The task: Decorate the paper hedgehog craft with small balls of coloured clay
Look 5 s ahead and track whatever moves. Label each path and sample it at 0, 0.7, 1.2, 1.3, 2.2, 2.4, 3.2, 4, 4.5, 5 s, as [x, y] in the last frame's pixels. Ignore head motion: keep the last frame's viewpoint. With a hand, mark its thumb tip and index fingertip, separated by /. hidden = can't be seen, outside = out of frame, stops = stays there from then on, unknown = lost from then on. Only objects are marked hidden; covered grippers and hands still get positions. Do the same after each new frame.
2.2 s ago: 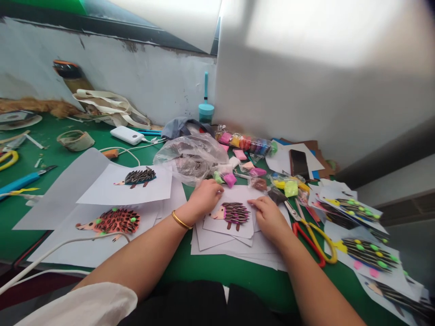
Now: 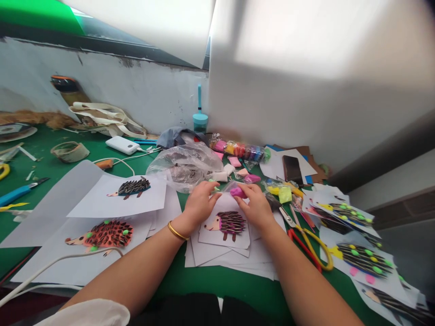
small bag of green clay: [217, 189] [237, 195] [236, 198] [236, 198] [232, 201] [231, 200] [230, 197] [229, 195] [234, 199] [232, 199]
left hand: [219, 195]/[220, 188] [227, 206]/[235, 194] [224, 197]/[225, 193] [224, 198]/[225, 195] [228, 198]/[221, 205] [228, 197]/[223, 203] [235, 208]/[228, 210] [228, 204]/[224, 210] [226, 202]/[222, 200] [228, 206]/[230, 199]
right hand: [236, 196]/[236, 185] [231, 202]/[233, 187] [233, 203]/[232, 190] [233, 203]/[232, 192] [234, 204]/[230, 198] [233, 204]/[230, 196] [229, 210]/[232, 212] [239, 202]/[240, 211] [235, 205]/[233, 190] [237, 203]/[231, 202]

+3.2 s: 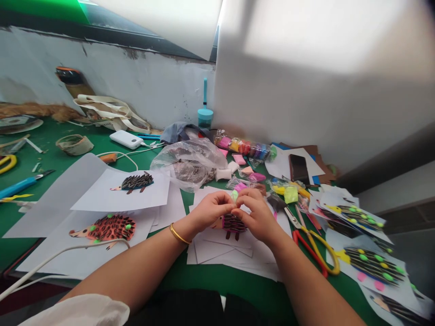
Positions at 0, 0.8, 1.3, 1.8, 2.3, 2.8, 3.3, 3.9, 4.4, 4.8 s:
small bag of green clay: [235, 195] [233, 193] [239, 196] [236, 197] [234, 201] [233, 200] [230, 202] [229, 203] [237, 199] [238, 202]
left hand: [239, 206]/[231, 208] [232, 202]/[227, 207] [230, 200]/[226, 198] [232, 204]/[234, 196] [233, 205]/[232, 204] [232, 202]/[231, 202] [232, 205]/[229, 206] [232, 205]/[229, 207] [229, 197]/[231, 195] [231, 202]/[237, 202]
right hand: [233, 208]/[236, 210] [244, 200]/[245, 209] [239, 203]/[237, 188] [241, 202]/[235, 200] [238, 205]/[237, 209] [236, 206]/[232, 199] [237, 205]/[230, 204] [237, 205]/[231, 206] [237, 201]/[233, 201] [237, 202]/[231, 199]

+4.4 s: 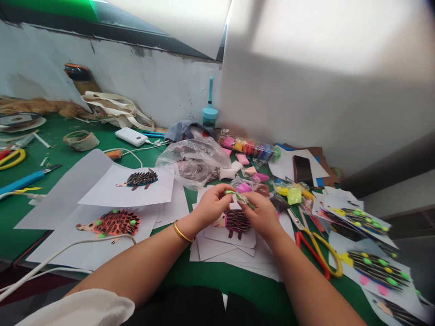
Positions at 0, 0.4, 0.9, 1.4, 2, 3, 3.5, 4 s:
small bag of green clay: [241, 198] [242, 201] [247, 198] [238, 204] [238, 206] [233, 193] [220, 183] [220, 183]
lump of green clay: [229, 192] hidden hidden hidden hidden [223, 185] [239, 201] hidden
left hand: [233, 196]/[235, 194] [235, 201]/[241, 201] [229, 190]/[232, 189] [239, 199]/[233, 201] [236, 196]/[234, 200] [226, 189]/[226, 180] [248, 206]/[249, 203] [242, 198]/[258, 189]
right hand: [240, 201]/[236, 200] [240, 202]/[235, 198] [244, 199]/[240, 198] [241, 201]/[240, 193] [246, 197]/[244, 201] [246, 191]/[244, 188] [243, 204]/[242, 181] [212, 258]/[209, 202]

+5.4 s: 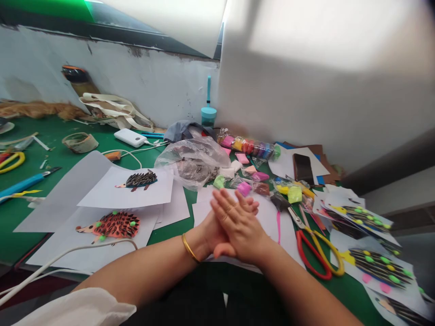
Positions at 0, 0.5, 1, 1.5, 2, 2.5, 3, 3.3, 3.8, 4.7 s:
lump of green clay: hidden hidden [223, 200] [238, 203] [241, 202] [240, 203] [241, 203] [229, 196] [233, 194] [225, 185]
right hand: [214, 263]/[211, 202] [219, 249]/[220, 194] [225, 231]/[224, 195] [241, 206]/[238, 200] [243, 204]/[240, 200] [241, 204]/[239, 202] [242, 204]/[240, 203] [248, 199]/[246, 198] [228, 213]/[220, 207] [211, 247]/[209, 207]

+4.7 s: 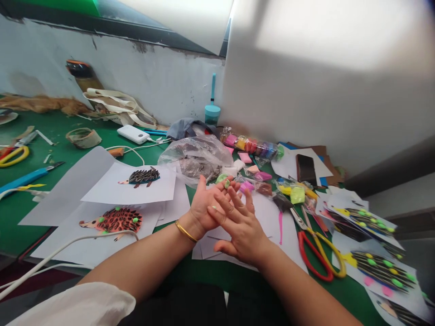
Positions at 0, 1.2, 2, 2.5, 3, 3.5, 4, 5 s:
lump of green clay: [227, 184] [228, 186] [223, 183] stops
tiny green clay ball: hidden hidden [245, 199] [241, 204] [238, 207] [236, 210] stops
left hand: [205, 175]/[232, 178] [206, 176]/[233, 178] [205, 173]/[228, 175] [201, 171]/[222, 173] [202, 172]/[223, 174] [202, 172]/[223, 174] [202, 172]/[222, 174] [220, 177]/[224, 174]
right hand: [213, 245]/[211, 205] [215, 236]/[213, 207] [245, 203]/[245, 200] [240, 207]/[238, 207] [237, 206]/[235, 207] [239, 210]/[238, 211] [239, 209]/[237, 210] [237, 206]/[234, 208]

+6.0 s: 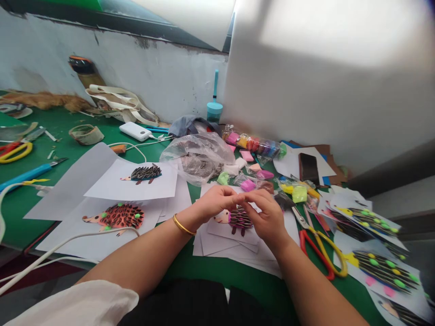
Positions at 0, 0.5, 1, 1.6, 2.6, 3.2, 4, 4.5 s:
left hand: [248, 196]/[240, 206] [247, 200]/[241, 208] [247, 202]/[240, 209] [245, 194]/[244, 199] [207, 174]/[232, 180] [217, 177]/[242, 185] [207, 172]/[235, 177] [204, 170]/[232, 173]
right hand: [245, 202]/[238, 198] [245, 203]/[239, 202] [245, 203]/[245, 205] [252, 196]/[251, 192] [214, 232]/[216, 195] [232, 207]/[227, 205] [218, 225]/[216, 198] [222, 227]/[220, 195]

